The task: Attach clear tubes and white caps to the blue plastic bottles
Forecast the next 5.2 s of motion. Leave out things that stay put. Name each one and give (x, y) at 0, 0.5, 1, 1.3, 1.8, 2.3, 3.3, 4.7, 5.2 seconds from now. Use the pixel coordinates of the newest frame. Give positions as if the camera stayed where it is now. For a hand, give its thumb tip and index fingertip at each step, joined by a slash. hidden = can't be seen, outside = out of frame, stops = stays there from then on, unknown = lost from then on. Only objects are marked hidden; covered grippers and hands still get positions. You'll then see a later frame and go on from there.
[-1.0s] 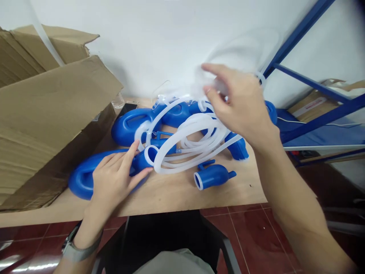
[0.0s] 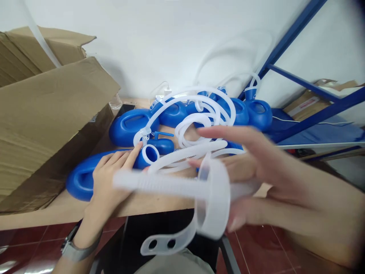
white cap with long clear corrugated tube: (180, 149) (165, 177) (178, 148) (160, 152) (149, 155) (151, 152) (151, 153) (150, 150) (149, 148)
large blue oval bottle: (96, 175) (96, 175) (96, 175) (97, 173) (95, 173) (96, 172) (98, 169) (103, 166) (102, 168)
small blue bottle with spout and handle: (209, 173) (209, 173) (209, 173) (209, 173) (206, 181) (208, 191) (207, 192) (198, 201) hidden
left hand: (148, 164)/(143, 139) (147, 164)/(143, 140) (149, 163)/(143, 144) (149, 164)/(141, 147) (150, 164)/(139, 151) (148, 163)/(139, 150) (136, 164)/(140, 154) (136, 161)/(137, 161) (135, 160)/(137, 161)

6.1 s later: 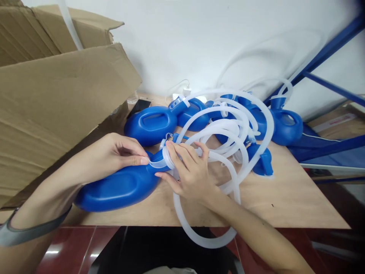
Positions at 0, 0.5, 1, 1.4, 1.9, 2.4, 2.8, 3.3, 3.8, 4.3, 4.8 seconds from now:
white cap with long clear corrugated tube: (169, 156) (170, 156) (169, 157) (168, 158) (169, 157) (169, 159) (170, 159) (173, 157) (179, 160) (184, 160) (181, 158)
large blue oval bottle: (119, 185) (119, 190) (118, 189) (118, 188) (117, 190) (119, 191) (119, 192) (118, 191) (130, 194) (141, 189) (137, 202)
left hand: (154, 160)/(149, 161) (156, 161)/(147, 164) (150, 157)/(145, 163) (146, 158)/(142, 163) (151, 161)/(149, 165) (152, 162)/(145, 170) (152, 162)/(146, 170) (152, 158)/(148, 155) (170, 179)/(180, 146) (172, 177)/(179, 152) (168, 166)/(179, 152)
right hand: (156, 172)/(161, 144) (151, 169)/(163, 144) (155, 157)/(158, 151) (156, 156)/(157, 151) (156, 157)/(158, 153) (155, 158)/(158, 152) (156, 157)/(159, 154) (156, 169)/(163, 141) (171, 167)/(175, 146) (181, 169)/(177, 165) (166, 185)/(179, 159)

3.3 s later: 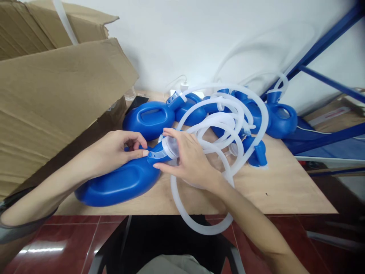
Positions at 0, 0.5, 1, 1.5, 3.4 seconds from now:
white cap with long clear corrugated tube: (170, 147) (175, 150) (179, 150) (176, 148) hidden
large blue oval bottle: (119, 180) (127, 181) (137, 178) (135, 188) hidden
left hand: (150, 151)/(147, 149) (168, 170)/(177, 139) (169, 168)/(176, 145) (166, 157)/(176, 145) unknown
right hand: (154, 160)/(160, 134) (169, 158)/(172, 139) (179, 160)/(175, 157) (164, 175)/(176, 151) unknown

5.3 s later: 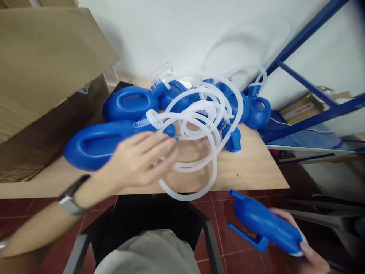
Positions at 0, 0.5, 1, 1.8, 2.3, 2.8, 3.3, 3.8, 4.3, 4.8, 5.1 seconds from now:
small blue bottle with spout and handle: (267, 225) (184, 179) (174, 145) (175, 136) (183, 153) (191, 146) (192, 150) (195, 168) (197, 168) (197, 168) (194, 157)
white cap with perforated strap: hidden hidden hidden (246, 162) (207, 149) (207, 136) (206, 136) (225, 160) (237, 156) (230, 154) (225, 159)
left hand: (171, 158)/(174, 154) (179, 194)/(160, 147) (174, 153)/(151, 136) (179, 145)/(161, 127) (188, 163)/(169, 145) (195, 157)/(201, 120) (193, 154)/(203, 126) (198, 188)/(201, 148) (205, 189)/(201, 150) (204, 188)/(203, 151) (202, 160)/(191, 142)
right hand: (291, 231)/(264, 206) (201, 208)/(194, 169) (216, 150)/(217, 138) (252, 164)/(251, 144) (200, 154)/(205, 131) (193, 142)/(208, 124) (199, 142)/(201, 126) (218, 163)/(218, 149) (240, 165)/(218, 153) (236, 159)/(210, 147) (237, 165)/(216, 131)

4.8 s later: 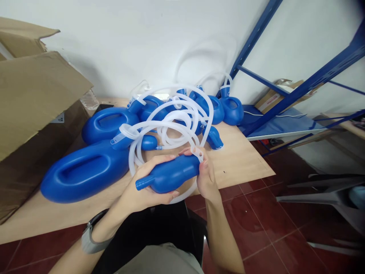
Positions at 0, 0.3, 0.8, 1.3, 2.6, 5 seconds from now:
small blue bottle with spout and handle: (171, 174) (167, 164) (165, 167) (162, 172) (167, 184) (162, 170)
white cap with perforated strap: (198, 155) (194, 160) (191, 159) (185, 163) (189, 177) (186, 155)
left hand: (180, 191)/(175, 157) (173, 166)/(166, 150) (165, 162)/(160, 156) (156, 162)/(160, 163) (155, 169)/(163, 173) (169, 179)/(156, 154)
right hand: (203, 158)/(181, 152) (201, 164)/(185, 136) (174, 155)/(172, 141) (174, 162)/(174, 137) (189, 183)/(169, 161) (180, 155)/(166, 146)

